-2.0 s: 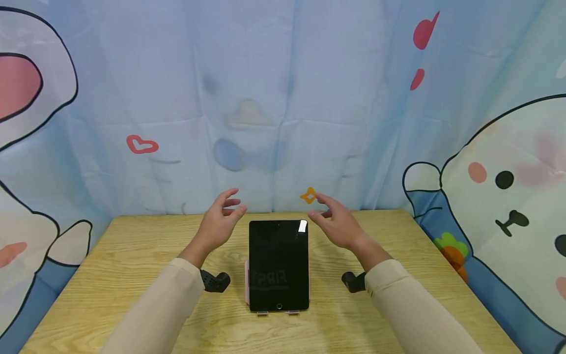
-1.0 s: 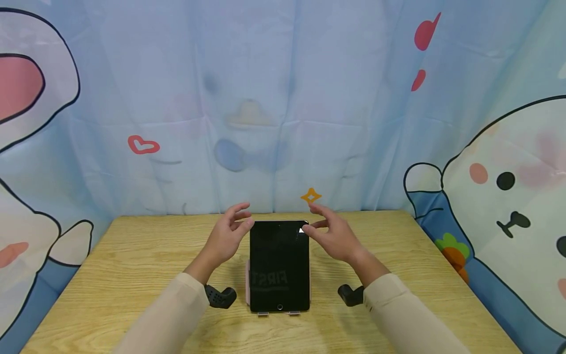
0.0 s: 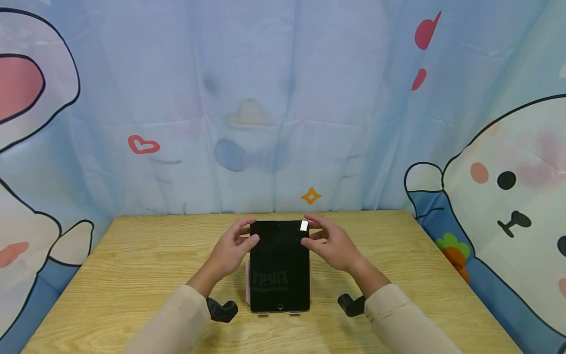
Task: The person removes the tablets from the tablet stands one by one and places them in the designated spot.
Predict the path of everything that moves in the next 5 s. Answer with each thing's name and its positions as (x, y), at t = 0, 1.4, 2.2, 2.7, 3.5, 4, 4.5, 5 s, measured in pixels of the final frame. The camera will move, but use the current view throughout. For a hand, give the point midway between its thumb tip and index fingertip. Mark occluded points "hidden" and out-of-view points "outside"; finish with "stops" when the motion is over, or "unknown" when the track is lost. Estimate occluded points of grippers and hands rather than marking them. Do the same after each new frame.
left hand: (274, 226) (282, 244) (282, 246) (281, 246) (280, 245) (281, 243) (282, 240) (285, 239)
right hand: (318, 226) (316, 245) (314, 245) (314, 244) (314, 243) (314, 240) (317, 237) (323, 235)

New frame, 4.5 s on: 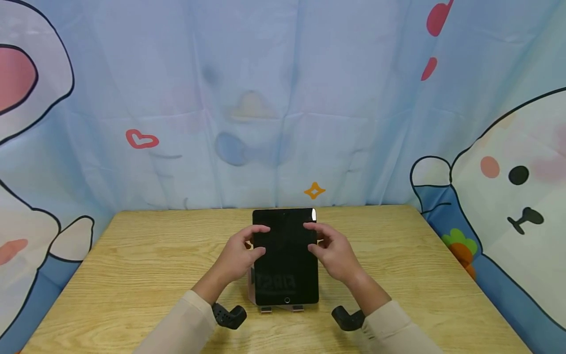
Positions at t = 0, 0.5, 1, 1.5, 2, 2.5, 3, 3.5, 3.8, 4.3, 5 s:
black tablet: (286, 257) (290, 257) (299, 260) (308, 269) (317, 281) (324, 290) (329, 296) (334, 301) (336, 304) (338, 306) (341, 310)
left hand: (284, 237) (287, 236) (294, 239) (303, 247) (311, 256) (318, 264) (323, 270) (327, 275) (329, 278) (330, 284) (330, 292)
right hand: (320, 234) (326, 232) (335, 235) (343, 242) (351, 251) (357, 260) (362, 265) (367, 270) (368, 271) (370, 276) (372, 282)

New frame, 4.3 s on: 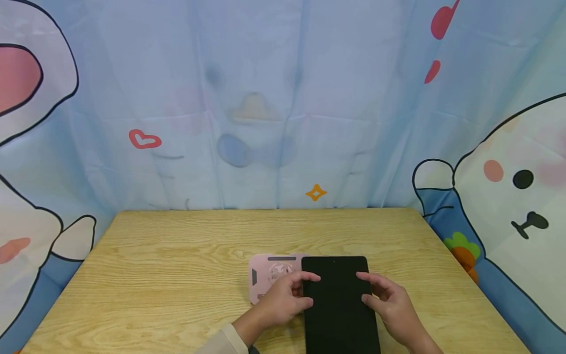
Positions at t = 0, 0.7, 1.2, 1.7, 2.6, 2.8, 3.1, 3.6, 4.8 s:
black tablet: (340, 309) (343, 313) (345, 315) (350, 316) (356, 317) stops
left hand: (332, 287) (332, 294) (336, 298) (340, 300) stops
right hand: (372, 279) (374, 285) (377, 290) (381, 292) (387, 293) stops

